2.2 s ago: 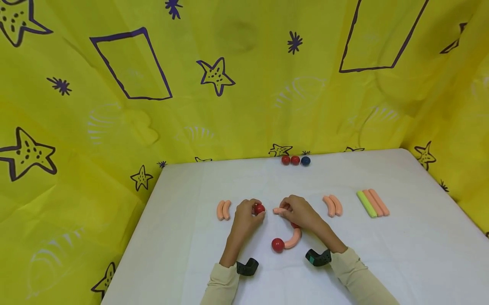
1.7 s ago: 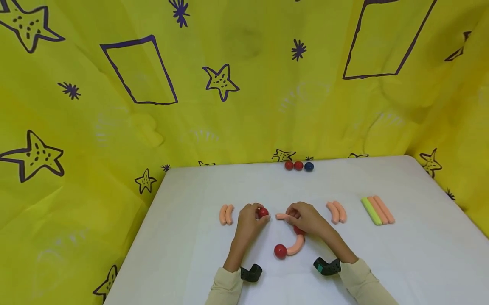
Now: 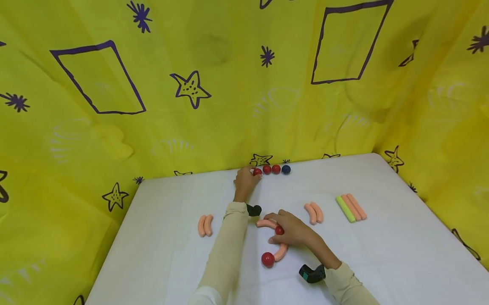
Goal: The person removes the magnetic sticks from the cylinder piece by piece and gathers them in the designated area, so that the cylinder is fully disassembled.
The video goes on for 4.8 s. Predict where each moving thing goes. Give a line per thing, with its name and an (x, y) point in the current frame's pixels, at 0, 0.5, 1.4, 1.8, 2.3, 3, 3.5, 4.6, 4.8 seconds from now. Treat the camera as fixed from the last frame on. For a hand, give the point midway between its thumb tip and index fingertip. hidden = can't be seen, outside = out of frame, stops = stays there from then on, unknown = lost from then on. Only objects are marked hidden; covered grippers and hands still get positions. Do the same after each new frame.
curved peach magnetic stick: (267, 223) (267, 223) (262, 223) (260, 221) (258, 222) (258, 222) (257, 223) (251, 217) (251, 218)
red magnetic ball: (280, 230) (280, 229) (276, 226) (272, 222) stops
curved peach magnetic stick: (282, 250) (282, 250) (281, 248) (281, 243) stops
red magnetic ball: (267, 259) (267, 259) (269, 257) (273, 255) stops
left hand: (262, 172) (261, 172) (264, 207) (260, 220) (265, 223) (267, 222) (267, 222) (260, 217) (259, 217)

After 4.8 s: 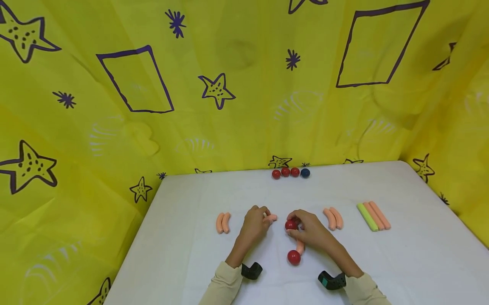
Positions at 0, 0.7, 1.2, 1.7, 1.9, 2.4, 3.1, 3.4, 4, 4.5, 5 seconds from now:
curved peach magnetic stick: (270, 219) (237, 205) (211, 218) (212, 221) stops
red magnetic ball: (291, 225) (291, 225) (290, 225) (291, 225) (290, 225) (290, 226) (290, 225) (290, 225) (290, 226) (290, 225) (280, 225)
curved peach magnetic stick: (301, 246) (300, 244) (300, 244) (299, 244) (299, 245) (299, 245) (299, 244) (299, 244) (299, 245) (299, 243) (290, 228)
left hand: (277, 218) (245, 203) (216, 211) (216, 216) (218, 215) (218, 214) (217, 209) (229, 203) (273, 222) (273, 226) (276, 223)
right hand: (291, 227) (291, 227) (290, 227) (290, 227) (290, 226) (290, 227) (290, 227) (290, 227) (300, 234) (299, 234) (290, 228)

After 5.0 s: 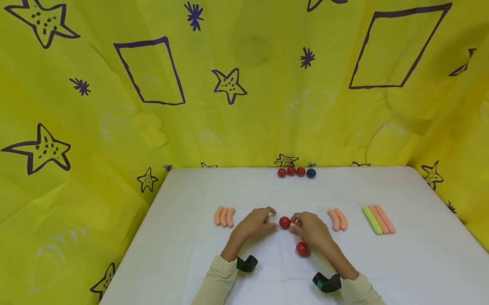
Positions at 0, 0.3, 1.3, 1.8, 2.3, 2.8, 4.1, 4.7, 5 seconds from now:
red magnetic ball: (284, 223) (279, 223) (278, 221) (279, 221) (270, 215) (270, 213) (273, 176) stops
left hand: (281, 221) (285, 224) (286, 226) (285, 225) (276, 218) (276, 215) (277, 177) stops

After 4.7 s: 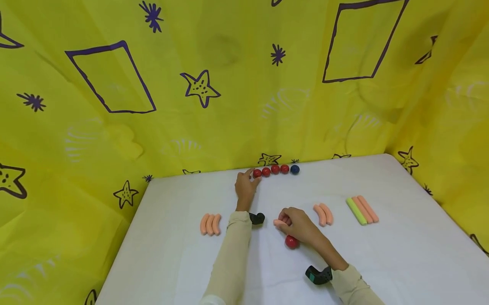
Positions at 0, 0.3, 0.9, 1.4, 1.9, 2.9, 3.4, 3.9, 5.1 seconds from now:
curved peach magnetic stick: (281, 224) (281, 222) (281, 222) (281, 222) (280, 222) (282, 220) (286, 217) (287, 208) (282, 219)
red magnetic ball: (291, 241) (291, 240) (291, 240) (291, 240) (291, 240) (287, 239) (278, 230) (276, 224) (266, 219)
left hand: (261, 173) (261, 173) (259, 174) (256, 179) (260, 198) (265, 218) (264, 218) (264, 218) (273, 218)
right hand: (281, 225) (281, 224) (281, 224) (282, 223) (281, 223) (283, 220) (291, 212) (292, 207) (282, 219)

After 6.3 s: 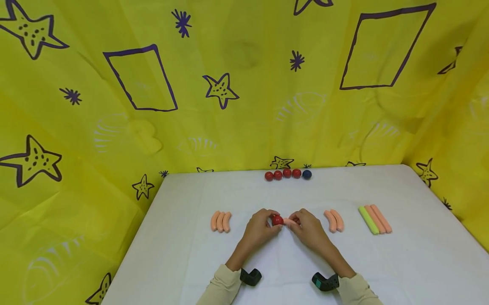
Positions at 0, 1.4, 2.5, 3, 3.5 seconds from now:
red magnetic ball: (277, 220) (265, 202) (260, 178) stops
left hand: (284, 222) (271, 202) (264, 178) (263, 178) (257, 184)

